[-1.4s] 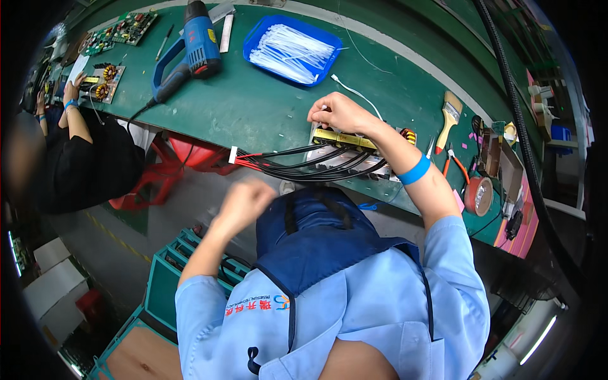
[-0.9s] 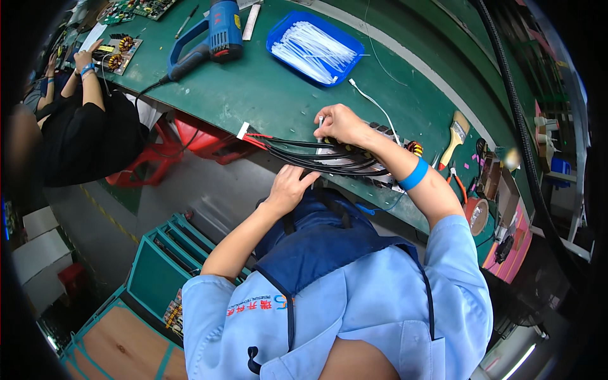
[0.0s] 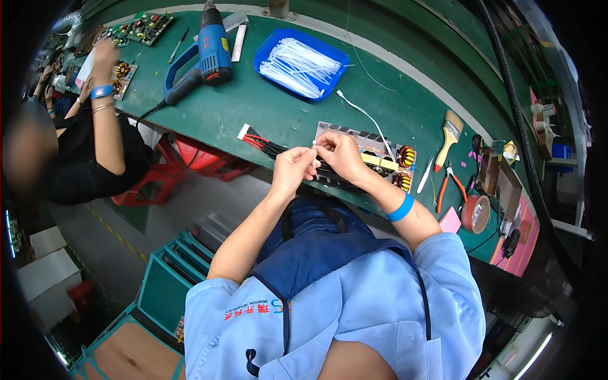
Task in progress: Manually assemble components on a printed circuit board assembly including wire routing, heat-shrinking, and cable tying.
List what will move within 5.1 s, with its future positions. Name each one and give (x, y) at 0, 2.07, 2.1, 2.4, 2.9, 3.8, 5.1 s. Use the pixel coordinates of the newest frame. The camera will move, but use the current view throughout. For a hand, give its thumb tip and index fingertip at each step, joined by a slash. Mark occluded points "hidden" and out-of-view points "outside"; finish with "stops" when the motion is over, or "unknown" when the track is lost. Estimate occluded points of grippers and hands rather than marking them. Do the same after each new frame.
white cable tie: (313, 149) hidden hidden (317, 165) stops
left hand: (314, 150)/(317, 157) (306, 167)/(302, 162) (307, 168)/(302, 162) (307, 170)/(301, 163) (288, 167)/(290, 163) (289, 163)/(299, 165) (286, 144)/(291, 151)
right hand: (316, 148)/(318, 144) (302, 168)/(306, 166) (302, 164)/(306, 163) (298, 66)/(300, 68) (302, 62)/(304, 61) (289, 130)/(288, 135) (292, 135)/(295, 137)

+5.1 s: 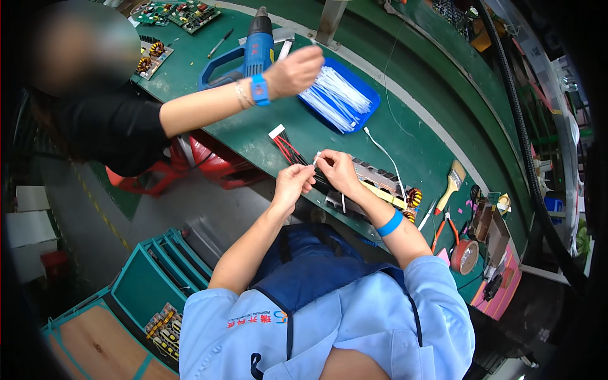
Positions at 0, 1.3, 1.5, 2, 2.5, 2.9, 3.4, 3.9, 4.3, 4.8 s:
black and red wire bundle: (313, 175) (316, 181) (317, 176) (315, 180) (308, 193) (317, 184) stops
white cable tie: (316, 160) (319, 165) (316, 156) (311, 165) (309, 172) (307, 179) stops
white cable tie: hidden hidden hidden hidden hidden hidden (352, 71) (388, 176) (370, 188) (371, 184)
left hand: (311, 166)/(314, 174) (320, 170)/(318, 168) (315, 170)/(313, 166) (309, 183)/(306, 173) (303, 183)/(297, 183) (298, 202)/(294, 189) (348, 236)/(351, 234) (363, 216)/(361, 205) (361, 209)/(362, 215) (365, 214)/(370, 210)
right hand: (318, 159)/(319, 161) (319, 164)/(323, 164) (314, 159)/(321, 155) (309, 154)/(314, 157) (300, 181)/(301, 180) (321, 97)/(322, 96) (357, 83)/(356, 79) (385, 173)/(380, 172) (369, 183)/(366, 184) (368, 190)/(369, 192)

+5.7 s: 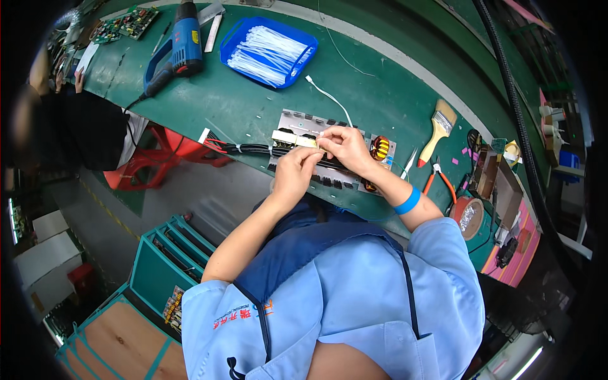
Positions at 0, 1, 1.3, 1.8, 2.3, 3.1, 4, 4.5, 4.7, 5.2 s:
white cable tie: (318, 144) (316, 142) (317, 156) (318, 155) (317, 149) hidden hidden (325, 159) (323, 157) hidden
orange-handled cutting pliers: (438, 179) (438, 179) (438, 179) (438, 179) (438, 179) (437, 185) (459, 192) (361, 183) (347, 172) (321, 156)
left hand: (319, 155)/(320, 154) (323, 151)/(324, 148) (318, 157)/(317, 152) (317, 165)/(312, 162) (314, 165)/(317, 153) (318, 171)/(322, 144) (320, 167)/(329, 143) (320, 161)/(320, 158) (319, 154)/(320, 154) (282, 192)/(279, 181)
right hand: (319, 142)/(319, 143) (325, 143)/(320, 137) (322, 163)/(326, 162) (325, 162)/(326, 160) (329, 133)/(320, 141) (431, 160)/(443, 155) (469, 190)/(454, 176) (374, 198)/(374, 174) (361, 187)/(357, 165) (343, 162)/(333, 141)

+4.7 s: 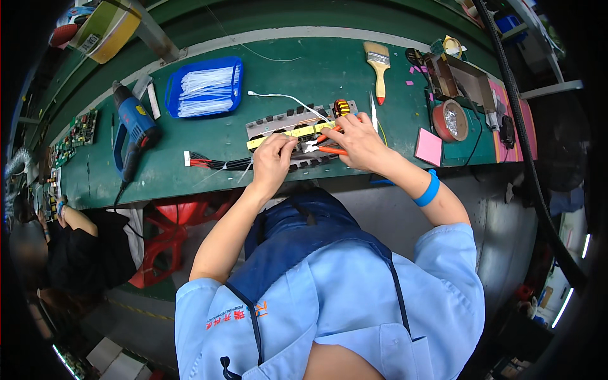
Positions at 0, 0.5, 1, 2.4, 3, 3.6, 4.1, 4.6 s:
orange-handled cutting pliers: (325, 145) (291, 144) (254, 153) (411, 143) (402, 109) stops
white wire with small connector: (290, 98) (290, 98) (290, 98) (290, 98) (315, 112) (294, 152) (289, 153) (277, 151)
left hand: (292, 143)/(293, 143) (282, 193)/(274, 186) (256, 182)/(256, 185) (306, 15)/outside (297, 107)/(293, 107) (261, 164)/(258, 164) (254, 166)/(253, 164) (283, 166)/(279, 131)
right hand: (344, 149)/(329, 133) (315, 136)/(296, 124) (277, 141)/(271, 134) (403, 156)/(415, 142) (334, 113)/(330, 108) (325, 120)/(325, 120) (330, 90)/(327, 93) (318, 112)/(319, 111)

